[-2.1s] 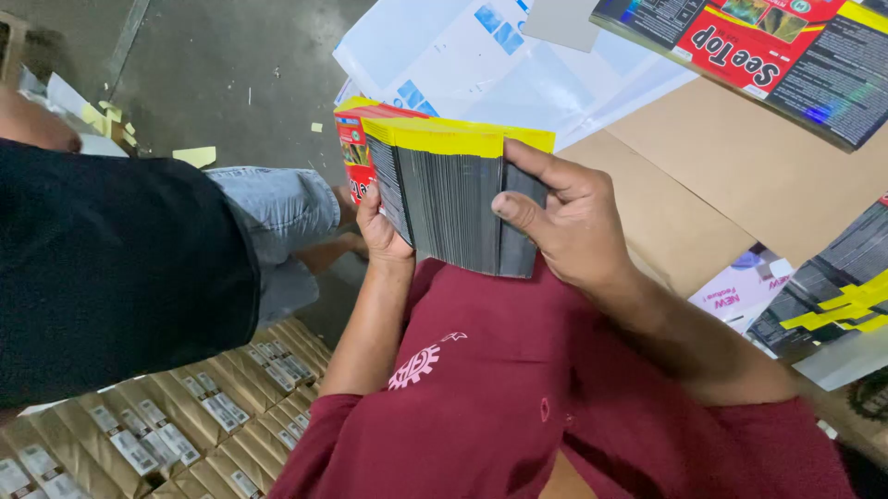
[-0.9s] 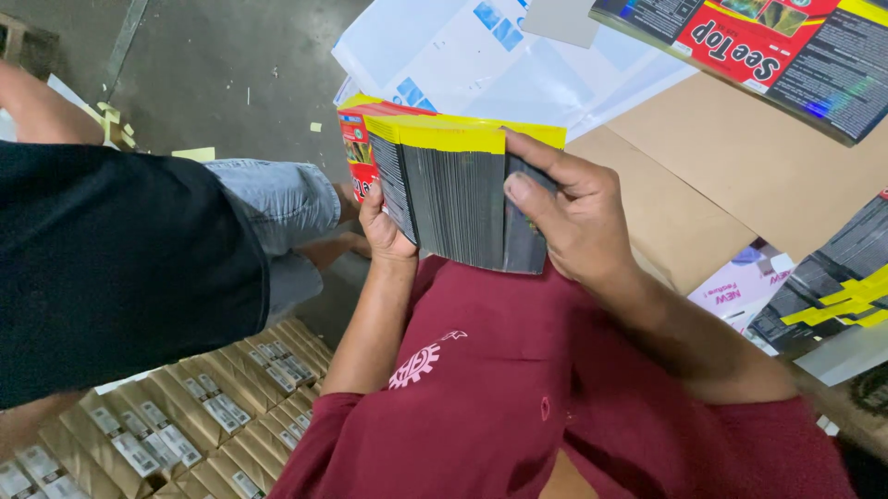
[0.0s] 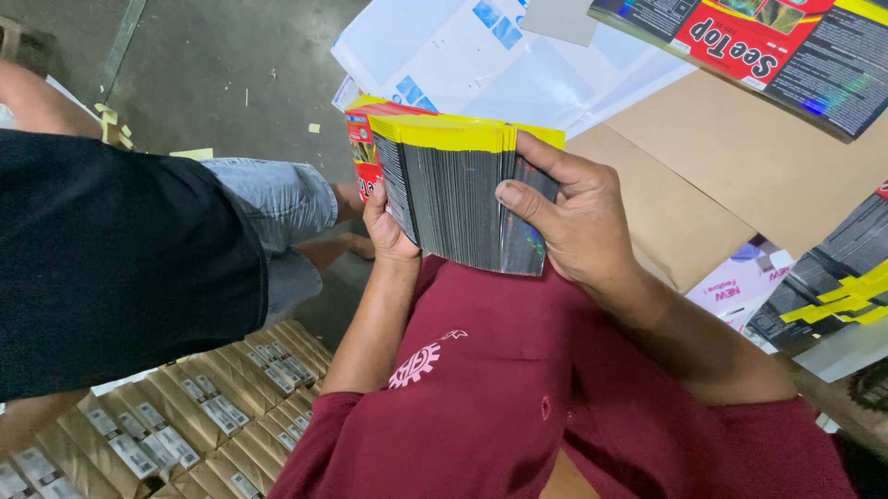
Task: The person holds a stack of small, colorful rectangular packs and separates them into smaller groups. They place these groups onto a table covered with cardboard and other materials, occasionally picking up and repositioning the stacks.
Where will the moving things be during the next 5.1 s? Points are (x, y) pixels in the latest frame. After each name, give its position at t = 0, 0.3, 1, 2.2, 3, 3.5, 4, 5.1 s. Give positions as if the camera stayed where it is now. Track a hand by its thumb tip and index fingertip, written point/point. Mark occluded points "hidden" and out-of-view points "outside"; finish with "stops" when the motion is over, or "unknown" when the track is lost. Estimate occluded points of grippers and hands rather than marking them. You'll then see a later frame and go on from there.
thick stack of SeeTop labels: (450, 186) (448, 181) (451, 183) (462, 177) (469, 176) (475, 177) (479, 177) (486, 186)
left hand: (379, 188)/(404, 162) (375, 184)/(399, 157) (378, 184)/(399, 158) (383, 182)/(411, 154) (385, 179)/(410, 153) (391, 182)/(414, 151) (390, 178)/(416, 153) (392, 184)/(423, 154)
right hand: (501, 192)/(506, 135) (517, 181)/(514, 130) (501, 193)/(509, 132) (516, 186)/(530, 126) (535, 176)/(568, 106) (556, 174)/(549, 146) (533, 198)/(552, 145) (529, 211)/(552, 160)

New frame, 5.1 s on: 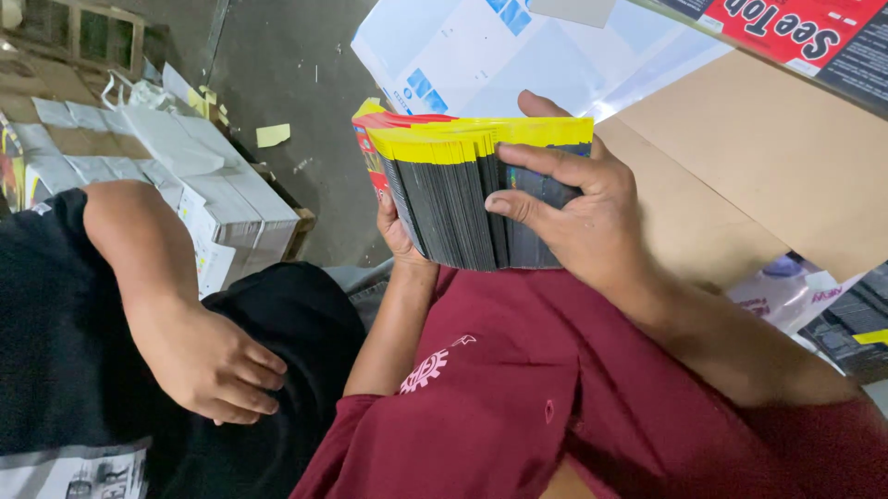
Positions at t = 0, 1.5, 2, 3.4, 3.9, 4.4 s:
thick stack of SeeTop labels: (465, 184) (520, 112) (400, 101) outside outside (437, 21)
thin stack of SeeTop labels: hidden hidden (688, 76) hidden hidden outside
left hand: (385, 195)/(412, 159) (502, 150)/(513, 92) (364, 105)/(407, 58) (263, 7)/outside unknown
right hand: (491, 210)/(503, 155) (656, 198)/(650, 165) (781, 203)/(805, 171) unknown

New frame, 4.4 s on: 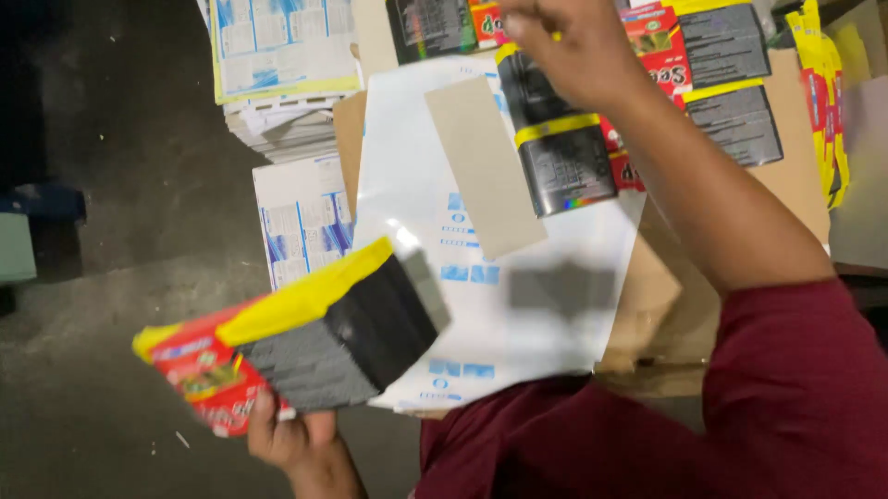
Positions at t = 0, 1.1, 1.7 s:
thick stack of SeeTop labels: (294, 347) (329, 395) (347, 392)
left hand: (260, 396)/(248, 332) (325, 425)/(293, 357) (316, 392)/(307, 336)

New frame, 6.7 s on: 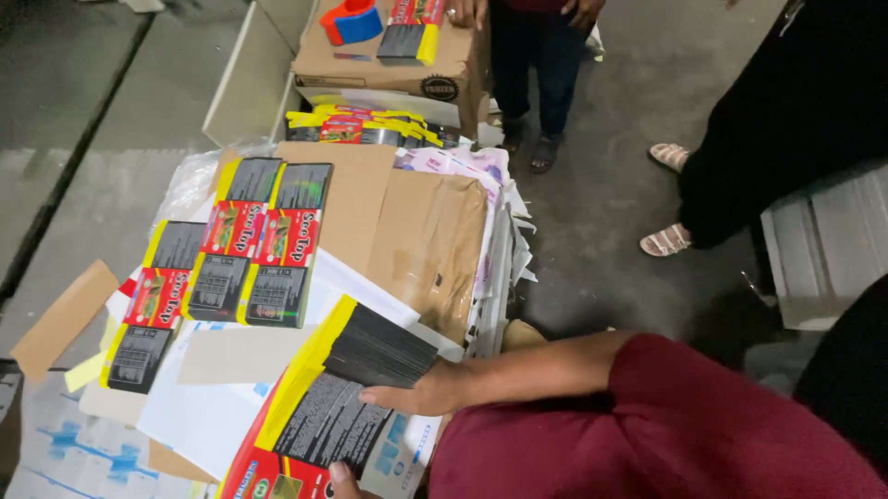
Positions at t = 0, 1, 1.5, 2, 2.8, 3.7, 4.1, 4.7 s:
thick stack of SeeTop labels: (326, 409) (276, 440) (295, 429) (288, 445) (311, 441) (308, 472) (320, 443) (334, 451)
left hand: (329, 483)/(332, 443) (291, 487)/(249, 472) (285, 489)/(259, 461) (275, 490)/(263, 443) (302, 482)/(297, 448) outside/(292, 480) (312, 490)/(298, 456) (328, 486)/(326, 446)
right hand: (367, 389)/(342, 355) (406, 325)/(352, 350) (357, 361)/(336, 377) (347, 377)/(324, 389) (341, 396)/(328, 408) (330, 423)/(316, 442) (360, 397)/(340, 408) (349, 432)/(340, 443)

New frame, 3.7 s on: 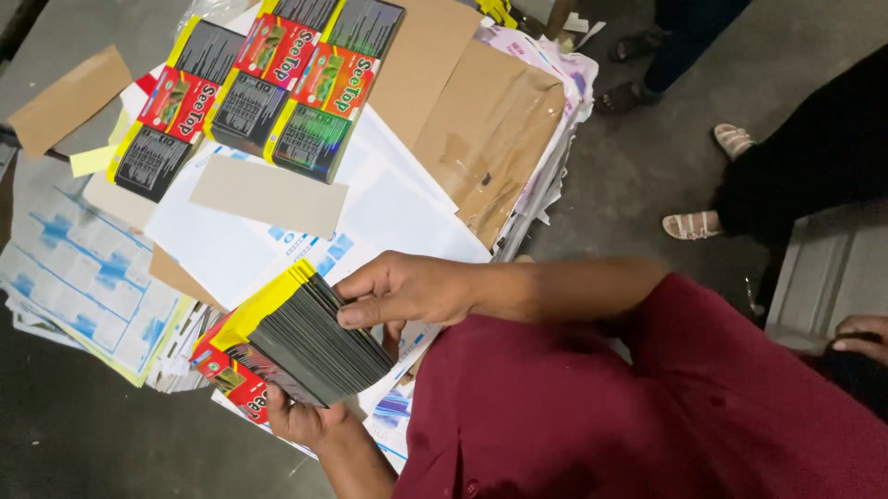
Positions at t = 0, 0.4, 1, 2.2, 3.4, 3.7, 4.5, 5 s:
thick stack of SeeTop labels: (294, 347) (311, 322) (322, 332) (331, 328) (335, 327) stops
left hand: (266, 392)/(268, 343) (287, 358)/(278, 321) (302, 357)/(306, 319) (303, 364)/(298, 331) stops
right hand: (344, 317)/(319, 328) (378, 297)/(349, 299) (355, 327)/(340, 334) (386, 292)/(361, 271) (378, 302)/(350, 272) (394, 289)/(369, 264) (387, 300)/(362, 267) (386, 296)/(360, 267)

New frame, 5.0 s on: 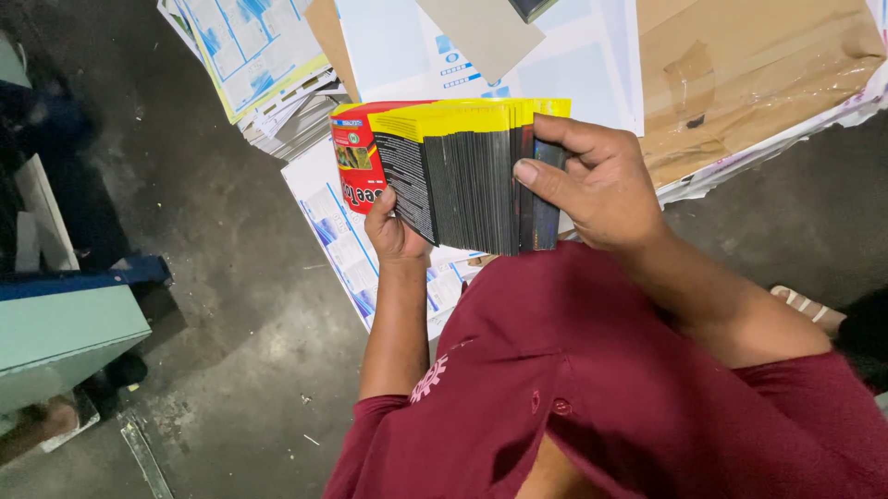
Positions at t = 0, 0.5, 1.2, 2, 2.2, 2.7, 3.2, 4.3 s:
right hand: (526, 171)/(516, 122) (533, 177)/(528, 131) (524, 179)/(520, 131) (516, 188)/(516, 138) (512, 187)/(512, 135) (510, 185)/(507, 139) (518, 188)/(516, 139) (511, 193)/(512, 140)

